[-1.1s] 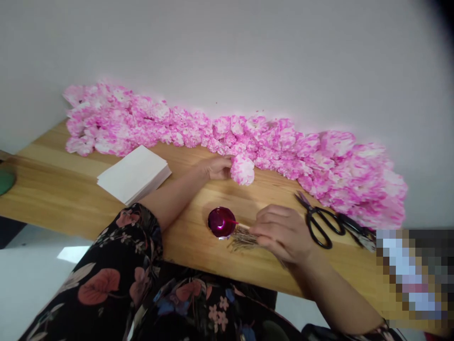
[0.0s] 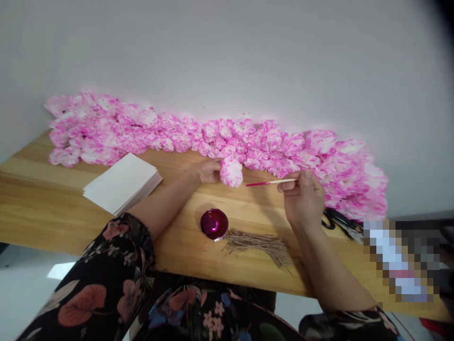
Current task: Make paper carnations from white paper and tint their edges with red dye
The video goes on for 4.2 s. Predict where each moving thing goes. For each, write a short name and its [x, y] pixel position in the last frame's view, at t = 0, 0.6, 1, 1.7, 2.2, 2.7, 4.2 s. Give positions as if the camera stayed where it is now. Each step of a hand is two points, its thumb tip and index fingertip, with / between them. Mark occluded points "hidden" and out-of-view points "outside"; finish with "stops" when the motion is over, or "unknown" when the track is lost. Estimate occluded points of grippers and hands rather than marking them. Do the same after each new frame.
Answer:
right hand: [306, 170]/[290, 179] [300, 171]/[287, 177] [294, 172]/[282, 178] [299, 172]/[287, 177] [295, 172]/[285, 177] [298, 169]/[287, 172] [295, 168]/[284, 176]

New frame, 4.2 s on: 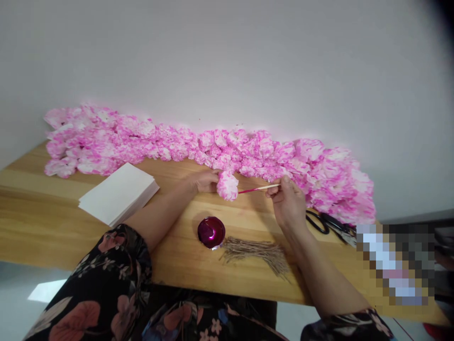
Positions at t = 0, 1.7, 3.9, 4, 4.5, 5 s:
pink-tinted paper carnation: [228, 186] hidden hidden [236, 177] [244, 186] [245, 187]
red-tipped wooden stick: [262, 189] [266, 181] [214, 252] stops
right hand: [286, 176]/[277, 183] [290, 177]/[283, 181] [248, 209]/[241, 204] [257, 191]/[254, 187] [248, 194]/[247, 191] [248, 192]/[246, 190]

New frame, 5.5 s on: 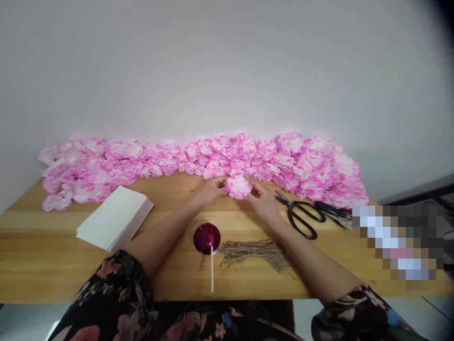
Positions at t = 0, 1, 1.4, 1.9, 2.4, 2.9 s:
pink-tinted paper carnation: [238, 188] [239, 190] [238, 191] [244, 184] [346, 132] [357, 142]
left hand: [237, 193]/[233, 189] [239, 196]/[235, 191] [238, 196]/[232, 192] [235, 194]/[235, 188] [230, 185]/[231, 181] [228, 184]/[232, 182]
right hand: [243, 192]/[240, 190] [242, 194]/[241, 195] [240, 195]/[239, 193] [248, 187]/[246, 184] [346, 141]/[345, 134] [358, 149]/[358, 144]

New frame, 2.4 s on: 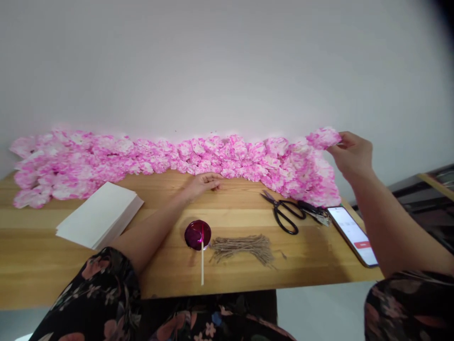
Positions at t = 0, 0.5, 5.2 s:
pink-tinted paper carnation: [324, 138] [333, 148] hidden
left hand: [221, 183]/[222, 180] [220, 182]/[223, 181] [67, 160]/[54, 165]
right hand: [324, 147]/[324, 141] [334, 154]/[334, 150] [151, 199]/[146, 153]

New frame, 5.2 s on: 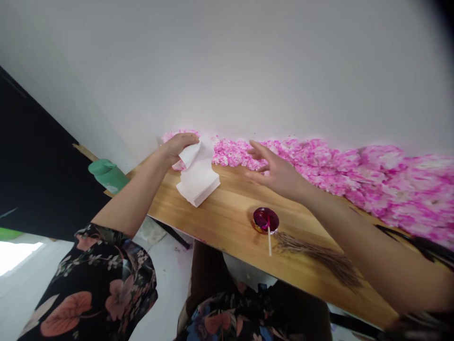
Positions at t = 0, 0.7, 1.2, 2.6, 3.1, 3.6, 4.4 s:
white paper tissue: [194, 154] [231, 147] hidden [278, 192] [281, 192] [288, 184] [267, 173]
left hand: [199, 142]/[196, 143] [193, 136]/[197, 138] [210, 163]/[209, 151] [273, 178]/[272, 168] [283, 177]/[285, 170] [284, 185]/[284, 181] [269, 170]/[267, 168]
right hand: [246, 173]/[246, 142] [241, 144]/[243, 143] unknown

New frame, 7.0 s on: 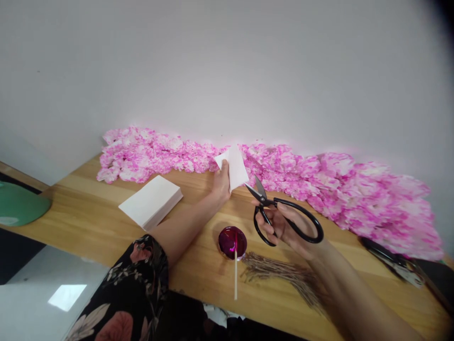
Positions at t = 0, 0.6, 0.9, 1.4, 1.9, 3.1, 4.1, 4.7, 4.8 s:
white paper tissue: [235, 168] [240, 171] [239, 170] [237, 170] [239, 172] [242, 173] [243, 174] [247, 178] [246, 178]
left hand: [225, 160]/[233, 162] [229, 160]/[235, 163] [228, 161]/[233, 161] [228, 160]/[233, 162] [232, 161]/[237, 167] [241, 164]/[239, 166] [242, 166]/[241, 166] [248, 169]/[246, 170] [246, 168]/[244, 170]
right hand: [274, 203]/[257, 205] [273, 199]/[259, 203] [270, 199]/[257, 203] [270, 201]/[257, 205] [273, 201]/[259, 208] [275, 195]/[263, 202] [275, 194]/[274, 216] [282, 193]/[271, 213] [282, 193]/[271, 212]

